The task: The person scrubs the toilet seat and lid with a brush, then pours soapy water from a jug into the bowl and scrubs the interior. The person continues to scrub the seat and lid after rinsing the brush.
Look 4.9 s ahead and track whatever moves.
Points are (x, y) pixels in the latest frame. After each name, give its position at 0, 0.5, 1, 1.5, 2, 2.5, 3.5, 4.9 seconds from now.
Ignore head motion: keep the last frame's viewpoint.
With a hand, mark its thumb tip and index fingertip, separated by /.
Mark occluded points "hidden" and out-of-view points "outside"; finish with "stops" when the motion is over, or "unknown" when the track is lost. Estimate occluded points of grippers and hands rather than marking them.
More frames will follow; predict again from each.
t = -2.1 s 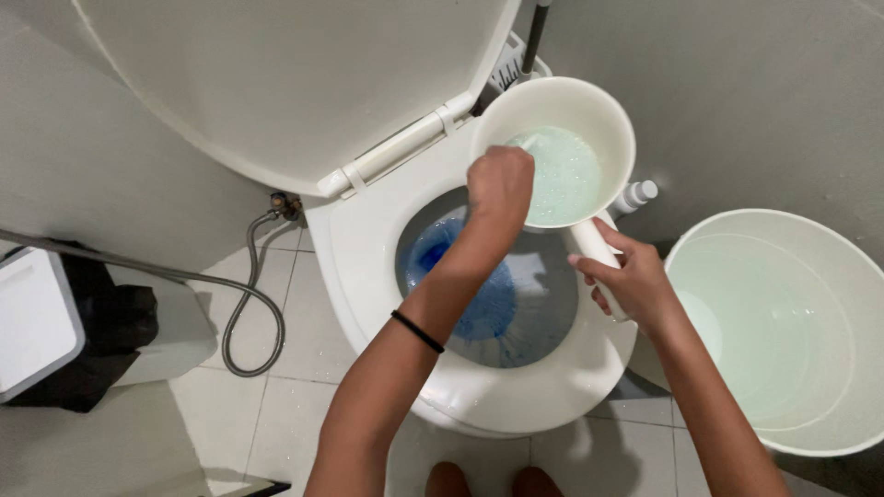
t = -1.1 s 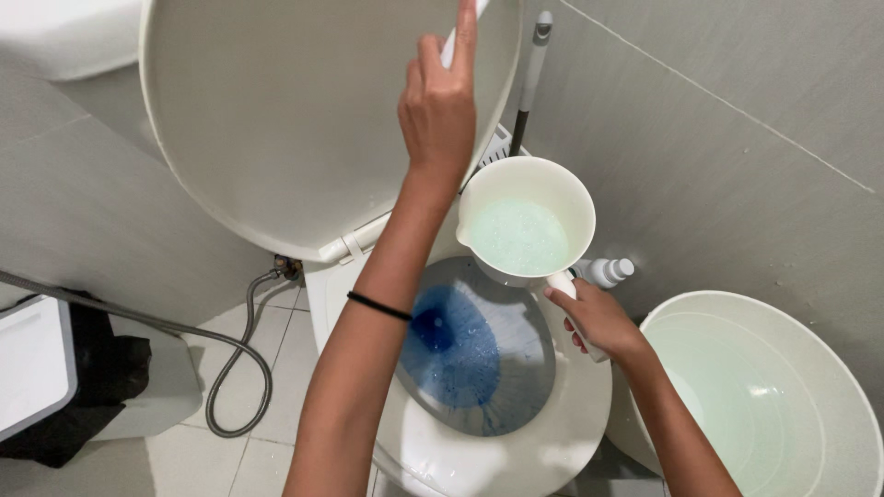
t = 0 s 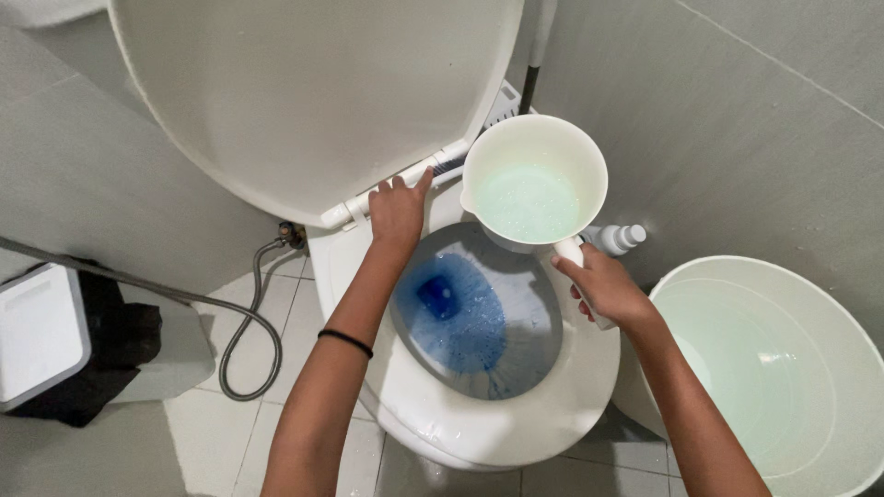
white plastic water dipper: (535, 184) (508, 225) (444, 304) (421, 244) (379, 236) (365, 239) (634, 207) (670, 268)
white scrub brush with dark bristles: (428, 170) (394, 222) (365, 286) (297, 287) (299, 322) (321, 354) (480, 269) (546, 351)
left hand: (407, 197)/(426, 166) (395, 266)/(384, 235) (357, 318)/(354, 297) (280, 331)/(281, 298) (279, 357)/(293, 340) (304, 366)/(321, 362) (451, 300)/(461, 297) (525, 362)/(532, 364)
right hand: (555, 257)/(569, 273) (536, 335)/(540, 320) (497, 410)/(510, 378) (458, 372)/(474, 341) (434, 361)/(446, 328) (428, 351)/(437, 315) (634, 367)/(650, 330) (643, 400)/(661, 378)

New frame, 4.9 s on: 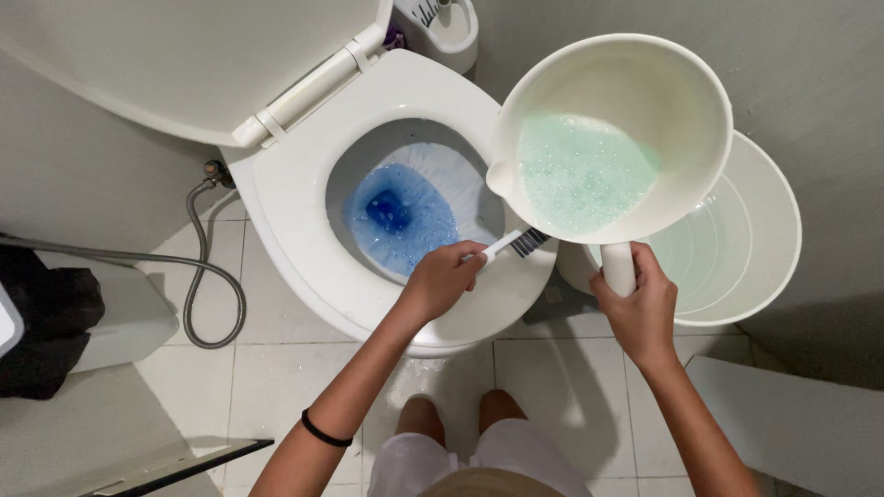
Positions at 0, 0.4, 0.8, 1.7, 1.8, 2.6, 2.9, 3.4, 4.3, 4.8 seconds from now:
white plastic water dipper: (613, 141) (600, 139) (558, 134) (475, 165) (469, 165) (462, 171) (464, 180) (459, 184) (482, 114) (260, 90)
white scrub brush with dark bristles: (500, 244) (497, 255) (401, 241) (336, 199) (320, 192) (293, 187) (294, 189) (340, 192) (297, 153) outside
left hand: (480, 258)/(488, 260) (471, 264)/(476, 268) (389, 271)/(383, 269) (342, 244)/(325, 230) (330, 248)/(310, 219) (302, 252)/(282, 199) (305, 252)/(286, 199) (327, 239)/(322, 200) (293, 217)/(271, 185) outside
right hand: (594, 275)/(610, 252) (580, 283)/(588, 265) (558, 289)/(556, 265) (494, 286)/(499, 271) (488, 281)/(494, 272) (483, 282)/(491, 278) (485, 288)/(491, 278) (481, 294)/(485, 267) (468, 294)/(492, 260) (434, 394)/(466, 222)

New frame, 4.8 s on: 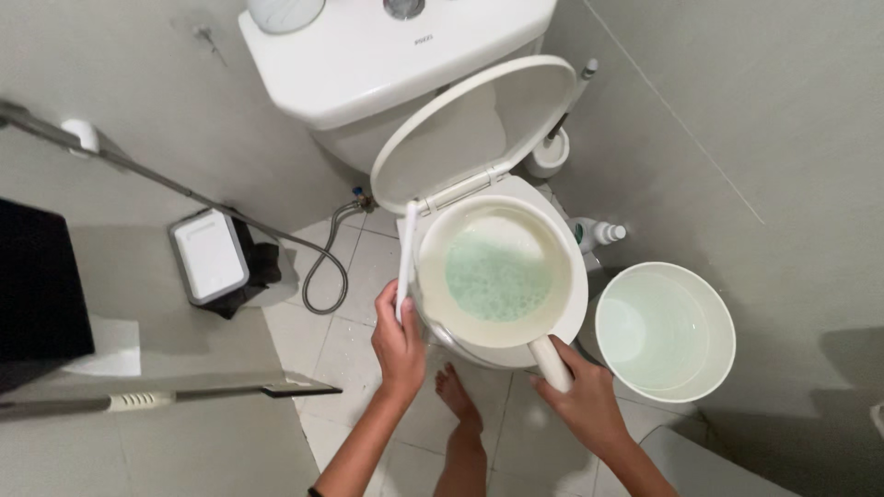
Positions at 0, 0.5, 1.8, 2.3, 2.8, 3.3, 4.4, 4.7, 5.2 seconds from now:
white plastic water dipper: (496, 273) (461, 230) outside outside outside outside (358, 7) stops
white scrub brush with dark bristles: (406, 260) (345, 216) outside outside (323, 7) outside (417, 173) (420, 183) (468, 181)
left hand: (411, 298)/(403, 279) (391, 261)/(380, 256) (324, 30)/(327, 35) (306, 27)/(309, 26) (298, 22)/(301, 14) outside (397, 200)/(376, 199) (411, 225)/(402, 224) (457, 207)/(452, 220)
right hand: (534, 379)/(549, 333) (504, 361)/(520, 312) (403, 80)/(403, 61) (390, 66)/(394, 56) (401, 75)/(421, 56) (415, 81)/(428, 55) (531, 140)/(565, 95) (500, 149)/(487, 119) (495, 119)/(494, 99)

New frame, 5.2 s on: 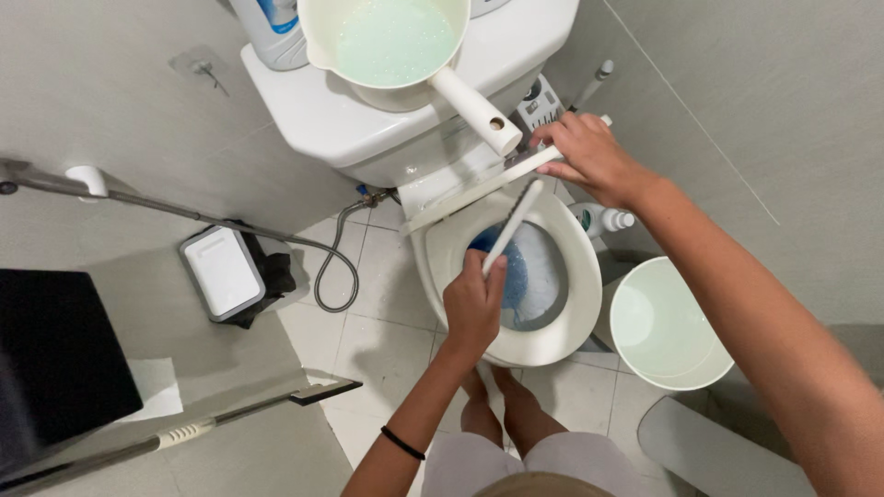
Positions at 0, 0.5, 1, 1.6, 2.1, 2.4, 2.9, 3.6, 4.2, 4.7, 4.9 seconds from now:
white scrub brush with dark bristles: (508, 231) (520, 186) (570, 169) (555, 172) (416, 252) (412, 253) (405, 249) (426, 232) (453, 221) (463, 210) (448, 220)
white toilet lid: (503, 177) (508, 176) (501, 185) (503, 183) (483, 189) (492, 176) (492, 167) (490, 161) (479, 174) stops
left hand: (499, 259)/(491, 269) (523, 216)/(515, 226) (568, 201)/(549, 211) (549, 208)/(531, 212) (449, 272)/(477, 277) (436, 265)/(468, 273) (426, 265)/(458, 278) (441, 260)/(472, 278) (474, 241)/(492, 259) (471, 241)/(477, 257) (466, 240)/(475, 255)
right hand: (536, 171)/(534, 148) (560, 148)/(554, 137) (583, 145)/(564, 144) (578, 139)/(568, 135) (535, 165)/(526, 157) (479, 197)/(468, 188) (463, 193)/(461, 173) (458, 184)/(455, 165) (497, 158)/(492, 145) (501, 152)/(491, 141) (500, 149)/(491, 140)

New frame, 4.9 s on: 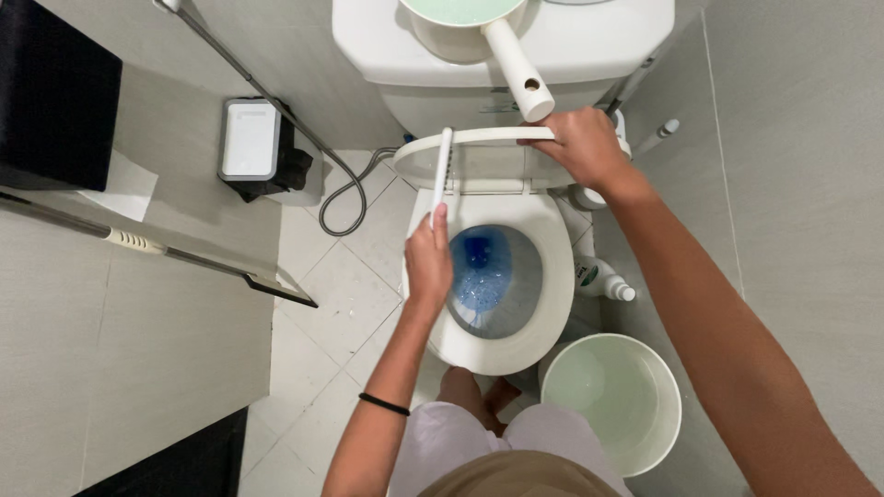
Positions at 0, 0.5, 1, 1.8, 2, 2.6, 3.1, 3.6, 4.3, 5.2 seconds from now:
white plastic water dipper: (463, 17) (463, 17) (463, 17) (463, 17) (463, 17) (463, 17) (463, 17) outside (477, 85) (430, 101)
white scrub brush with dark bristles: (441, 177) (479, 165) (489, 162) (416, 167) (396, 180) (468, 215) (412, 56) (454, 74) (397, 133) (347, 155)
white toilet lid: (503, 157) (501, 154) (500, 151) (500, 148) (505, 147) (501, 159) (514, 184) (510, 193) (513, 186) (505, 186)
left hand: (443, 201)/(447, 224) (465, 199)/(458, 222) (483, 196)/(477, 225) (420, 194)/(428, 226) (393, 198)/(405, 235) (441, 230)/(437, 267) (486, 18)/(474, 69) (527, 53)/(500, 72) (444, 197)/(415, 166) (401, 224)/(372, 199)
right hand: (523, 144)/(521, 132) (525, 140)/(533, 130) (524, 135)/(538, 129) (529, 131)/(533, 124) (536, 131)/(549, 125) (536, 146)/(538, 134) (530, 192)/(518, 173) (527, 197)/(516, 180) (534, 188)/(522, 173) (533, 191)/(506, 174)

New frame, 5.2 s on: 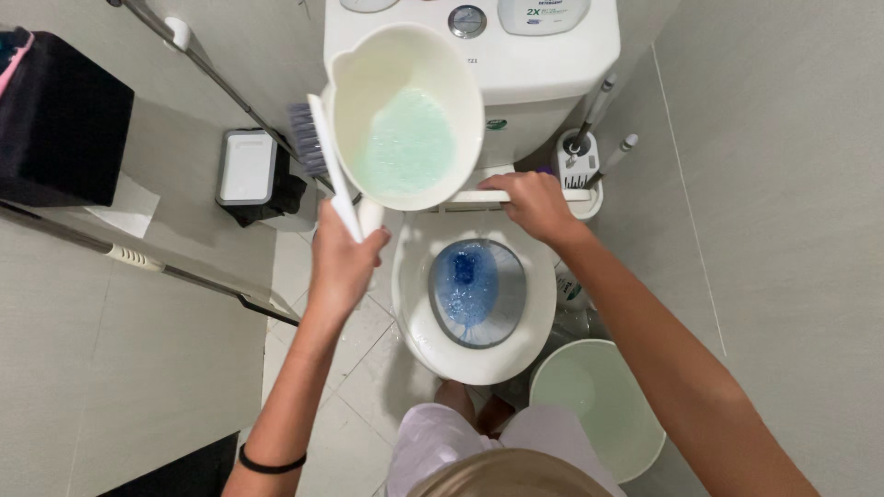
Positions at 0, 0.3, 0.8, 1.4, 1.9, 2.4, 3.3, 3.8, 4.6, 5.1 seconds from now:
white plastic water dipper: (405, 119) (342, 128) (340, 120) (480, 118) (420, 130) (253, 132) (152, 7) (205, 10) (241, 171) (271, 160)
white scrub brush with dark bristles: (331, 168) (276, 182) (278, 172) (402, 140) (346, 160) (218, 176) (196, 79) (225, 93) (224, 208) (263, 202)
white toilet lid: (481, 197) (484, 202) (500, 196) (485, 205) (476, 204) (493, 174) (524, 180) (527, 183) (493, 239) (483, 237)
left hand: (383, 229)/(356, 208) (338, 239)/(308, 215) (339, 236)/(311, 217) (436, 216)/(409, 190) (394, 227)/(368, 197) (271, 237)/(247, 218) (217, 149)/(205, 129) (248, 150)/(245, 137) (245, 241)/(255, 226) (278, 227)/(286, 216)
right hand: (507, 201)/(481, 186) (453, 204)/(439, 194) (448, 198)/(447, 203) (494, 198)/(496, 190) (480, 188)/(480, 185) (428, 175)/(425, 172) (413, 192)/(420, 186) (405, 183)/(403, 156) (403, 253)/(411, 217) (398, 254)/(401, 217)

